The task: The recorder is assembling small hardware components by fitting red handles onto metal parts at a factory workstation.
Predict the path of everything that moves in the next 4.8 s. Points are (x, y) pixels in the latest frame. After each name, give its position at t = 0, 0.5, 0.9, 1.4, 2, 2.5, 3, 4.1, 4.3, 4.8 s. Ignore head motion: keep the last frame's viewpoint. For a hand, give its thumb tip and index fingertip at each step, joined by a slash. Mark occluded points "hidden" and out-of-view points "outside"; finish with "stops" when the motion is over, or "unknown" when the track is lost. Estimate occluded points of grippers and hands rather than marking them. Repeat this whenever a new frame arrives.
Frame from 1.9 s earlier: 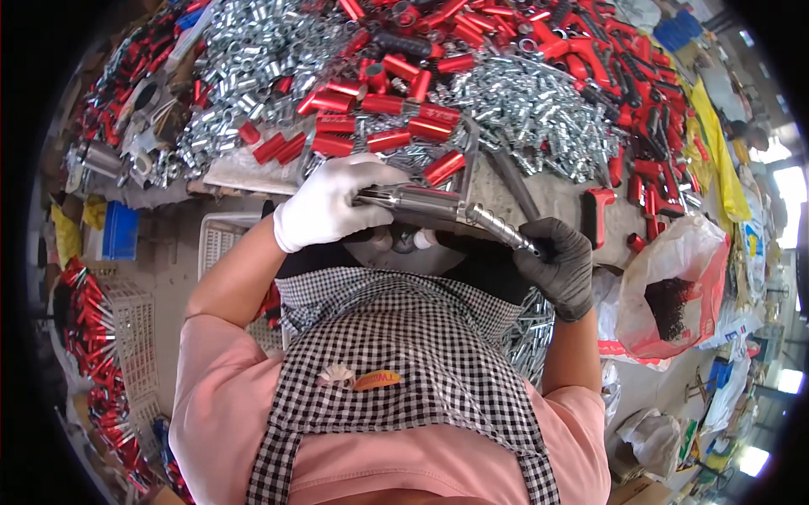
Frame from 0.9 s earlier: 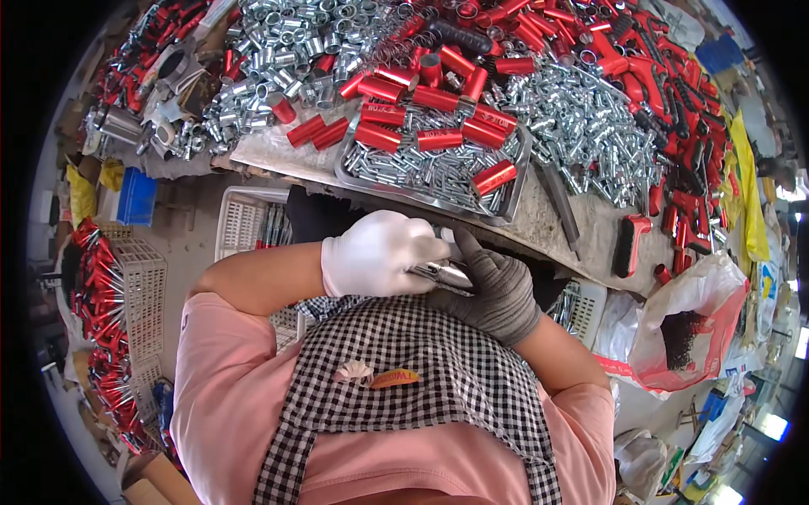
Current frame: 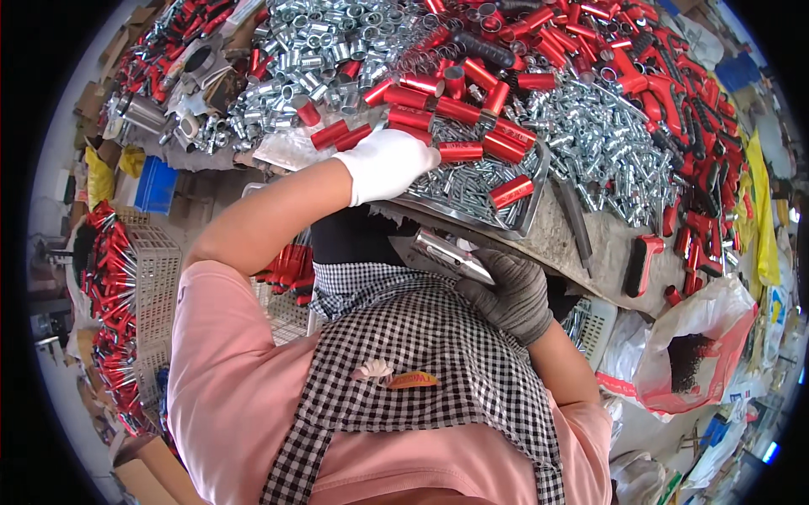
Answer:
slotted steel barrel tube: (454, 255) (465, 249) (464, 259) (473, 267) (453, 282) (476, 284) (490, 287) (531, 265) (549, 265) (514, 257)
red metal sleeve: (511, 192) (511, 192) (511, 192) (511, 192) (511, 192) (511, 192) (511, 192) (511, 192) (519, 180) (483, 195)
left hand: (411, 172)/(416, 163) (456, 231)/(460, 200) (460, 236)/(461, 214) (454, 258)/(474, 251) (438, 299)/(450, 273) (460, 301)/(476, 273) (452, 295)/(473, 273) (499, 215)/(503, 182) (497, 193)/(497, 175) (475, 203)/(483, 167)
right hand: (461, 291)/(470, 252) (463, 277)/(473, 234) (452, 279)/(466, 229) (453, 275)/(469, 236) (456, 302)/(470, 263) (483, 300)/(501, 275) (494, 317)/(513, 265) (540, 316)/(542, 278) (555, 315)/(558, 277) (539, 304)/(511, 269)

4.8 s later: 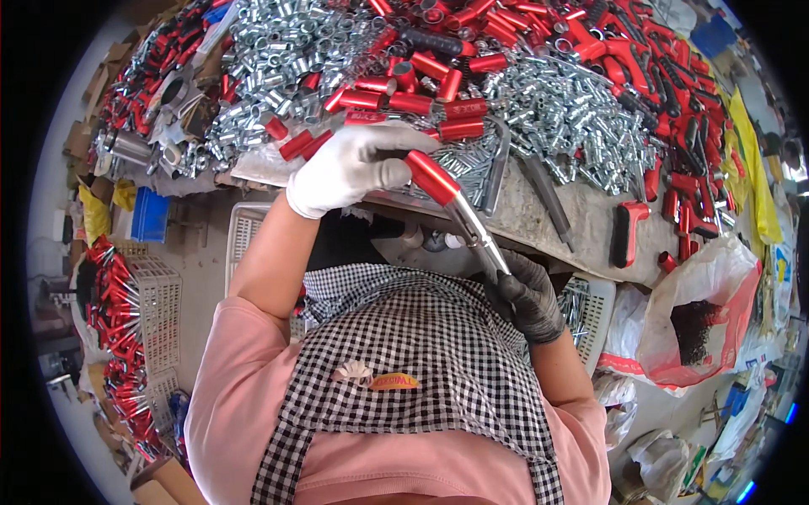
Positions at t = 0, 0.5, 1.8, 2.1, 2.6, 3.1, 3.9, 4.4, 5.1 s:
slotted steel barrel tube: (479, 236) (441, 245) (392, 265) hidden hidden hidden hidden (384, 234) (360, 302)
red metal sleeve: (432, 177) (435, 180) (398, 207) (386, 191) (416, 218) (454, 258) (446, 253) (439, 250) (424, 308)
dark coil spring: hidden hidden hidden hidden (451, 208) (487, 261) (491, 252) (468, 262) hidden
red and black pistol-grip handle: (627, 231) (627, 231) (627, 231) (627, 231) (627, 231) (627, 231) (643, 219) (526, 276) (505, 286)
red metal sleeve: (465, 109) (465, 109) (465, 109) (465, 109) (516, 129) (523, 134) stops
left hand: (420, 184)/(432, 151) (411, 152)/(452, 141) (417, 242)/(418, 233) (414, 223)/(405, 218) (436, 242)/(421, 216) (452, 277)/(445, 252) (443, 274)/(433, 248) (412, 251)/(410, 235) (397, 336)/(395, 319)
right hand: (509, 280)/(481, 250) (458, 255)/(420, 244) (487, 80)/(481, 65) (542, 48)/(542, 41) (482, 210)/(468, 180) (486, 263)/(473, 225) (629, 221)/(643, 209) (513, 296)/(511, 246) (487, 316)/(454, 316)

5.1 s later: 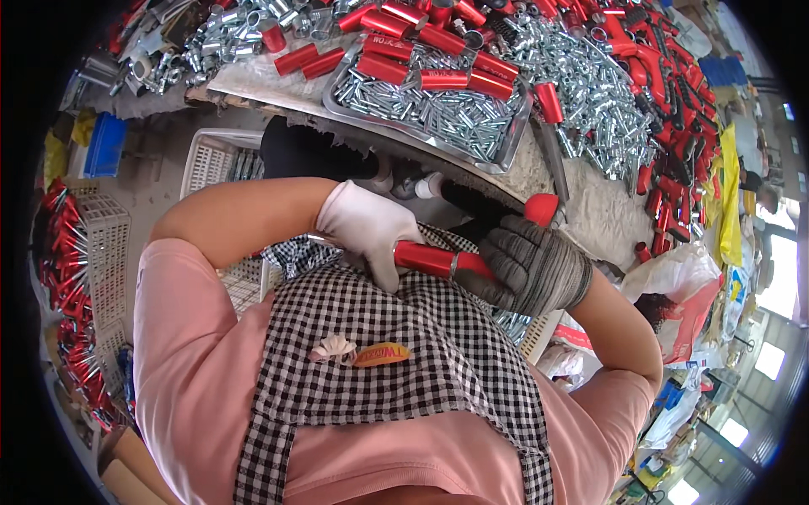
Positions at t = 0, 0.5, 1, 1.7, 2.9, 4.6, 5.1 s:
slotted steel barrel tube: (348, 246) (360, 144) (374, 106) (353, 105) (356, 123) (373, 47) (398, 164)
red metal sleeve: (425, 259) (445, 193) (458, 151) (444, 167) (444, 178) (390, 134) hidden
red and black pistol-grip handle: (512, 246) (500, 234) (504, 213) (488, 228) (486, 239) (407, 211) (317, 216)
left hand: (390, 288)/(385, 268) (411, 167)/(405, 161) (428, 144)/(422, 130) (413, 144)/(410, 127) (413, 165)/(412, 149) (353, 47)/(380, 46) (417, 189)/(415, 179)
right hand: (490, 275)/(460, 271) (487, 228)/(467, 196) (512, 198)/(484, 169) (491, 208)/(456, 184) (473, 228)/(462, 201) (398, 217)/(416, 155) (560, 100)/(579, 88)

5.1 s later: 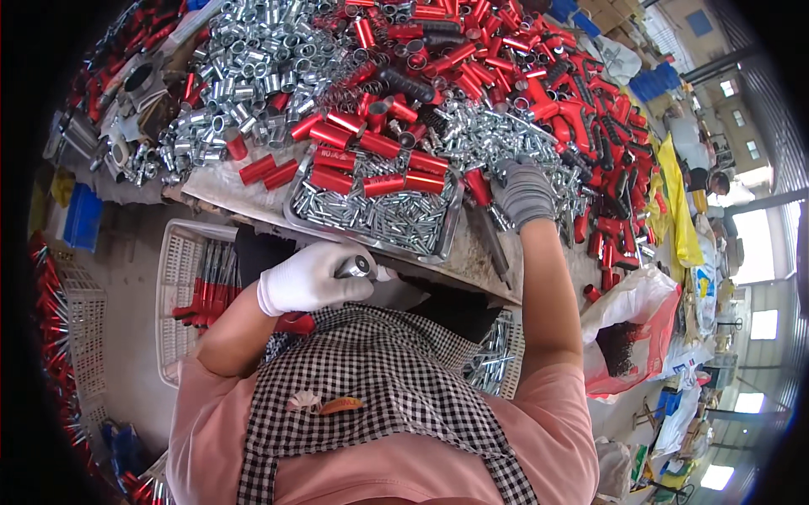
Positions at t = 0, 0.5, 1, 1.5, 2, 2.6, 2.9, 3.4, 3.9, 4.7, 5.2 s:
slotted steel barrel tube: (353, 268) (359, 261) (348, 270) (324, 260) (323, 263) (339, 281) (338, 287) (341, 292) (352, 300) (315, 288) (282, 275)
red and black pistol-grip handle: (295, 323) (293, 323) hidden hidden hidden (261, 300) (261, 303) (265, 303) (275, 300) (316, 306) (351, 310)
small silver nozzle: hidden (419, 224) (383, 234) (348, 245) (349, 248) (395, 256) (395, 267) (387, 283) (404, 295) (383, 290) (195, 261)
silver threaded collar: hidden hidden hidden hidden (325, 114) (355, 268) (369, 275) (357, 285) (373, 297) (370, 294) (239, 269)
left hand: (370, 289)/(368, 278) (379, 278)/(378, 254) (376, 294)/(371, 238) (350, 272)/(344, 247) (351, 278)/(346, 243) (363, 296)/(358, 265) (363, 305)/(359, 271) (369, 310)/(362, 278) (374, 321)/(373, 287) (386, 286)/(389, 250) (321, 287)/(324, 290)
right hand: (491, 177)/(509, 161) (432, 224)/(423, 209) (378, 277)/(349, 248) (304, 100)/(329, 74) (329, 121)/(330, 116) (357, 295)/(350, 213) (381, 281)/(380, 205) (380, 305)/(361, 243) (394, 315)/(370, 284) (327, 311)/(331, 290) (379, 331)/(374, 264)

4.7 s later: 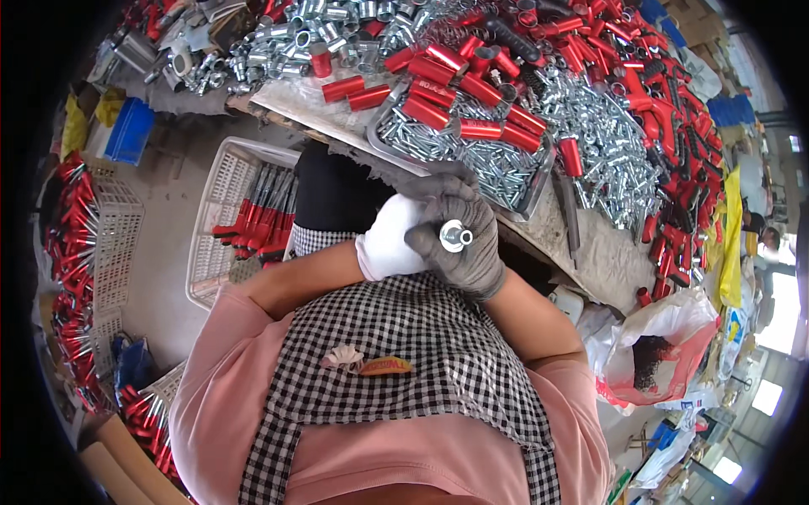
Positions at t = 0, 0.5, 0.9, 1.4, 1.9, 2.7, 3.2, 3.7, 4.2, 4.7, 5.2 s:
slotted steel barrel tube: (396, 216) (368, 192) (436, 227) hidden hidden hidden hidden (430, 224) (487, 272) hidden hidden
red metal sleeve: hidden hidden (467, 246) hidden hidden hidden hidden (455, 253) (518, 308) hidden hidden
red and black pistol-grip handle: (388, 238) (429, 249) (505, 282) (464, 281) (465, 273) hidden hidden (482, 294) (539, 347) (311, 234) (273, 237)
small silver nozzle: (465, 236) (265, 157) (392, 200) hidden hidden hidden hidden hidden hidden hidden hidden
silver threaded collar: (453, 236) (318, 176) (406, 207) hidden hidden hidden hidden hidden (459, 239) hidden hidden
left hand: (466, 233)/(476, 197) (413, 213)/(411, 218) (438, 224)/(456, 226) (474, 228)/(485, 235) (478, 229)/(486, 238) (470, 243)/(468, 243) (462, 248)/(460, 239) (416, 178)/(437, 181) (454, 215)/(484, 235) (308, 184)/(314, 193) (283, 239)/(274, 226)
right hand: (402, 245)/(410, 224) (449, 279)/(457, 209) (503, 278)/(488, 259) (472, 245)/(469, 240) (466, 228)/(468, 221) (452, 180)/(455, 175) (438, 224)/(432, 219) (485, 291)/(472, 269) (536, 334)/(518, 309) (427, 234)/(390, 226) (514, 278)/(492, 269)

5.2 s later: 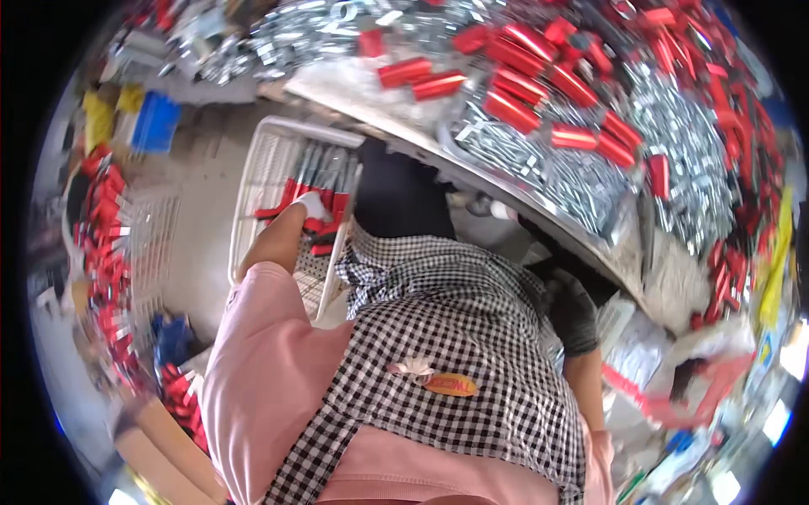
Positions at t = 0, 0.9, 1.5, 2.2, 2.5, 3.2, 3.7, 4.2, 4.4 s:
steel plunger cylinder: hidden hidden (714, 249) (611, 230) (597, 220) (648, 211) (632, 177) stops
thin steel pin: hidden hidden (580, 226) (625, 191) (614, 186) hidden hidden hidden hidden
left hand: (322, 227)/(311, 213) (410, 157)/(420, 139) (578, 233)/(588, 226) (615, 216)/(635, 171) (609, 210)/(628, 169) (637, 151)/(662, 91) outside outside outside
right hand: (575, 278)/(552, 266) (614, 288)/(623, 284) (706, 242)/(714, 236) (610, 275)/(582, 220) (578, 260)/(575, 215) (636, 227)/(631, 198) (618, 203)/(626, 182) (615, 203)/(615, 180) (616, 200)/(616, 179)

